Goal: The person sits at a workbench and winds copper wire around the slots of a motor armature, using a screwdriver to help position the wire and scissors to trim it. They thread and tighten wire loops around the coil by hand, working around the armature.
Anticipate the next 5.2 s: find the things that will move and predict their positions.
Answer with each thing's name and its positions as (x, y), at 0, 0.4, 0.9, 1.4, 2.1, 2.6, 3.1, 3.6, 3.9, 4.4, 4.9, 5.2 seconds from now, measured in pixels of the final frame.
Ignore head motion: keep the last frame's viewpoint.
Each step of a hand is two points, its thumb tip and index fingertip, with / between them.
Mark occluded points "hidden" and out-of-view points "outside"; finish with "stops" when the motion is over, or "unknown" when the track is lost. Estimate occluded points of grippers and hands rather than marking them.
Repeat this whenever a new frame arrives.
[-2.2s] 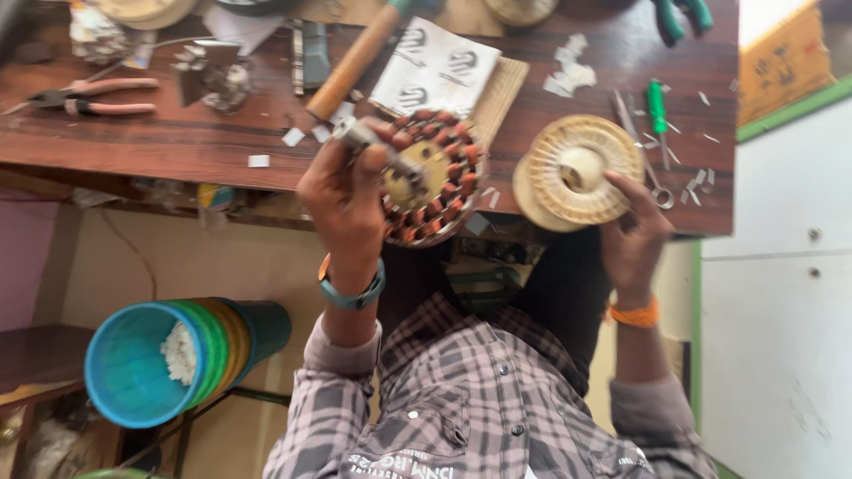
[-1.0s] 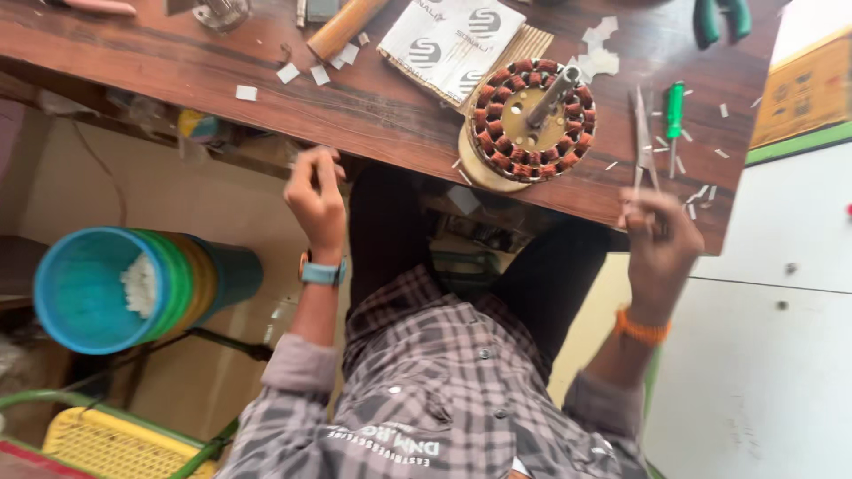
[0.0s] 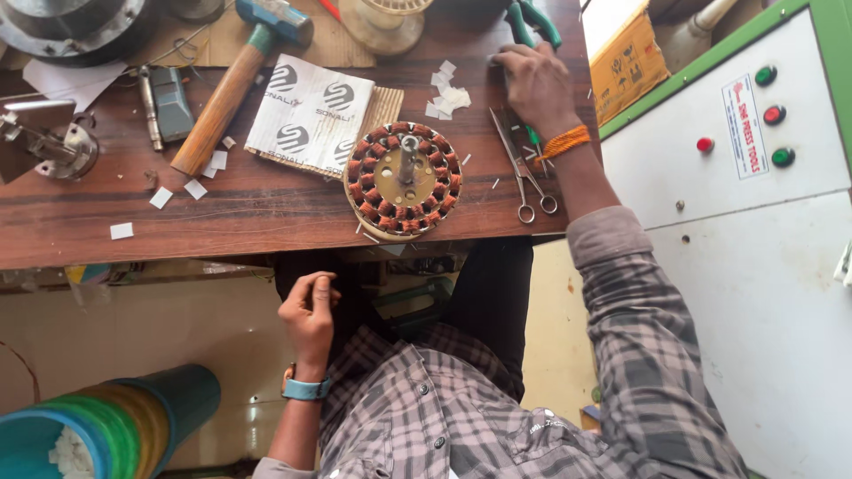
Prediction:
small white insulation paper piece: hidden (573, 197) (476, 252) (370, 312) (402, 312) (431, 284) (374, 292) (382, 285) (394, 276) (395, 270) (392, 286) (404, 294)
left hand: (323, 276)/(331, 274) (386, 277)/(391, 277) (411, 277)/(412, 268) (18, 416)/outside (403, 368)/(403, 356) (423, 292)/(420, 285) (368, 293)/(371, 286) (377, 285)/(380, 280) (390, 281)/(392, 276) (393, 276)/(389, 271) (390, 296)/(389, 292) (399, 300)/(403, 292)
right hand: (511, 55)/(489, 48) (573, 224)/(575, 186) (472, 226)/(472, 211) (351, 303)/(352, 300) (391, 306)/(387, 299) (422, 280)/(423, 276) (371, 289)/(367, 288) (386, 285)/(381, 274) (397, 276)/(393, 265) (394, 266)/(391, 261) (400, 289)/(399, 283) (416, 292)/(414, 288)

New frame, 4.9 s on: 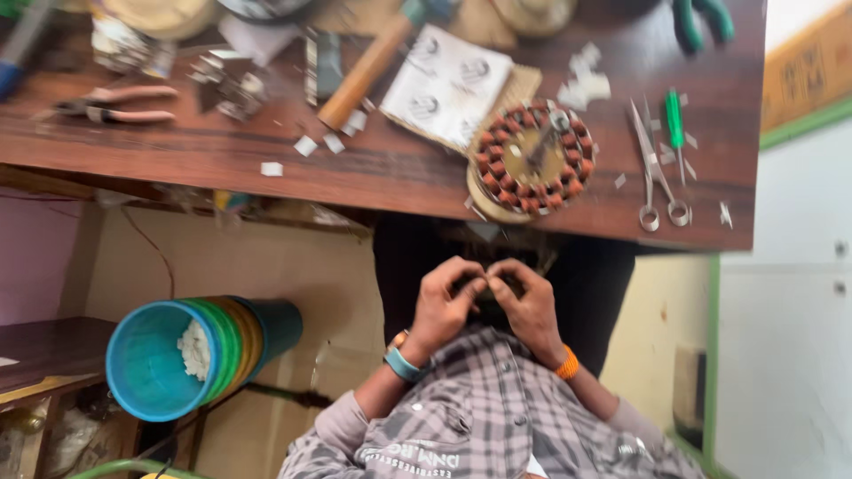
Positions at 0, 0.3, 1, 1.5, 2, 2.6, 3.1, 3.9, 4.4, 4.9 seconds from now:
copper-wound motor armature with shaft: (534, 157) (534, 157) (549, 161) (555, 162) (552, 168) (545, 165) (543, 166) (545, 166) (533, 172) (522, 176)
small white insulation paper piece: (486, 274) (499, 284) (587, 256) (637, 246) (604, 204) (602, 208) (602, 213) hidden hidden hidden
left hand: (483, 283)/(483, 278) (494, 289)/(498, 282) (526, 151)/(536, 107) (534, 185)/(524, 167) (512, 179)/(511, 182) (548, 193)/(535, 201) (521, 183)/(521, 193) (515, 188)/(520, 190) unknown
right hand: (493, 278)/(492, 273) (511, 285)/(508, 280) (598, 257)/(594, 254) (647, 248)/(645, 242) (614, 205)/(619, 200) (607, 209)/(614, 204) (614, 210)/(610, 202) (588, 201)/(607, 183) unknown

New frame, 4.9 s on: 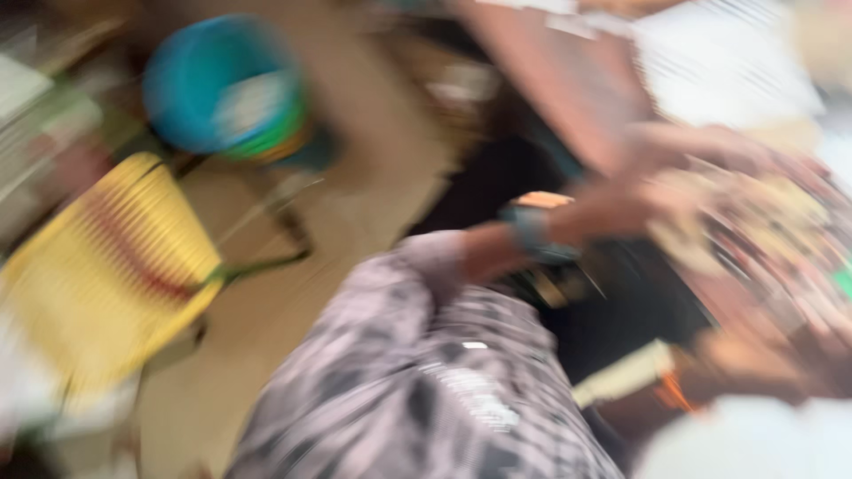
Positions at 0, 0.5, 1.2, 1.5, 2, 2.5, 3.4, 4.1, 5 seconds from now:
copper-wound motor armature with shaft: (759, 220) outside (845, 228) stops
thin copper wire strand: hidden (806, 336) (768, 348) (801, 345) (819, 352) (796, 326) (789, 338) (755, 312) (758, 310)
left hand: (722, 220)/(777, 176) (756, 309)/(773, 298) (748, 332)/(784, 322) (733, 310)/(805, 302) (749, 300)/(800, 283) (797, 317)/outside (750, 314)/(794, 288) (755, 307)/(803, 280) (753, 306)/(768, 299)
right hand: (825, 314)/(824, 319) outside outside/(837, 420) outside outside (816, 330)/(795, 335) (844, 390)/(822, 393) (789, 355)/(778, 355) (780, 337)/(774, 336)

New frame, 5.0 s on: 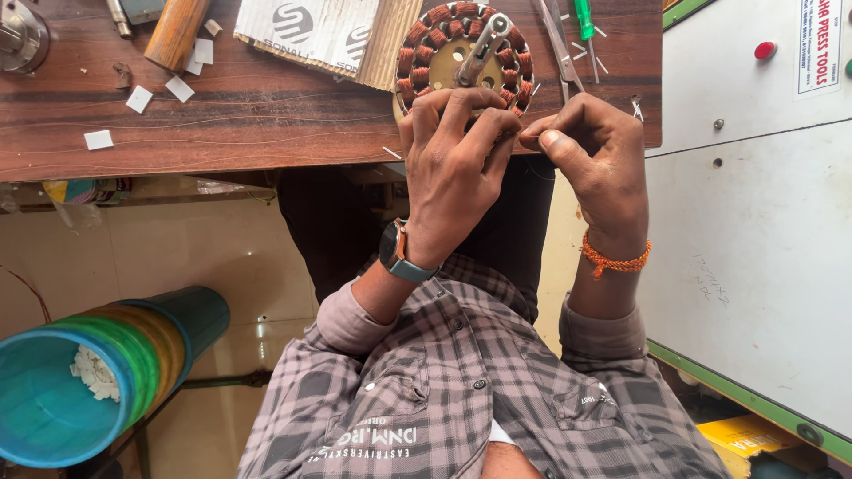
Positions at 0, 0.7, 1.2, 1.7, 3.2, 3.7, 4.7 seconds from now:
thin copper wire strand: (520, 132) (538, 157) hidden hidden hidden (497, 148) hidden
left hand: (513, 136)/(511, 127) (518, 135)/(520, 134) (507, 124)/(513, 119) (510, 110)/(515, 106) (476, 140)/(486, 130) (480, 147)/(479, 140) (402, 115)/(391, 93)
right hand: (549, 135)/(546, 137) (571, 201)/(566, 157) (542, 163)/(548, 108) (520, 183)/(508, 141) (501, 191)/(508, 161) (510, 164)/(526, 123) (474, 81)/(474, 74)

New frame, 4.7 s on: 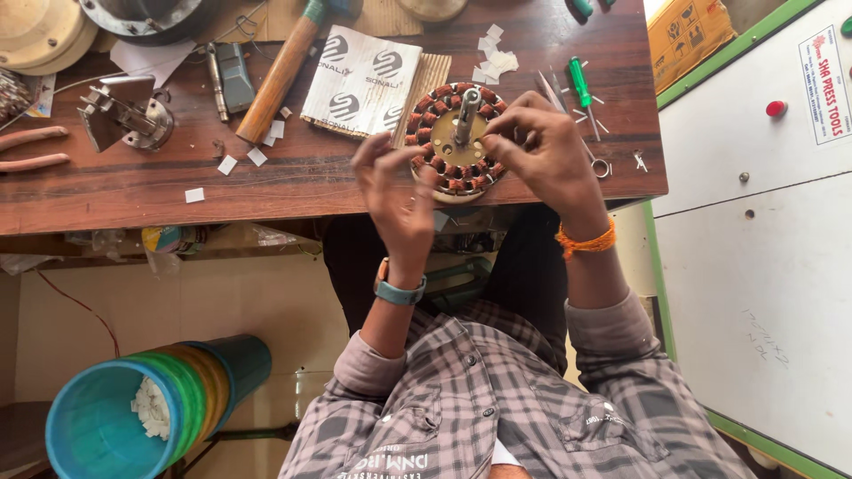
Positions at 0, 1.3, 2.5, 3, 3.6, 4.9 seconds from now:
thin copper wire strand: hidden (507, 230) (533, 210) (548, 179) (532, 163) (539, 175)
left hand: (429, 168)/(420, 152) (501, 214)/(502, 210) (518, 212)/(514, 202) (522, 170)/(505, 148) (525, 175)/(504, 147) (521, 178)/(521, 171)
right hand: (488, 140)/(489, 135) (522, 220)/(530, 218) (578, 217)/(580, 214) (566, 205)/(579, 203) (542, 182)/(553, 182) (550, 179)/(565, 146)

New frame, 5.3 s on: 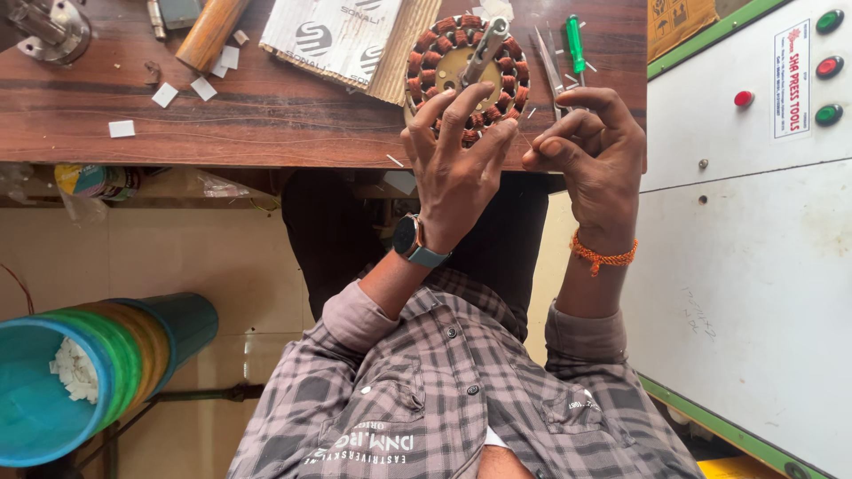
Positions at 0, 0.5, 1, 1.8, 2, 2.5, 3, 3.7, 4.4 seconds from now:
left hand: (510, 139)/(510, 130) (509, 136)/(509, 134) (504, 137)/(510, 129) (508, 137)/(509, 132) (506, 137)/(508, 131) (506, 137)/(509, 131) (508, 137)/(510, 132) (349, 124)/(344, 111) unknown
right hand: (543, 139)/(560, 100) (544, 169)/(547, 128) (531, 181)/(522, 156) (522, 193)/(509, 148) (529, 187)/(526, 152) (558, 170)/(558, 135) (536, 127)/(542, 123) (634, 169)/(635, 175) (569, 196)/(568, 198)

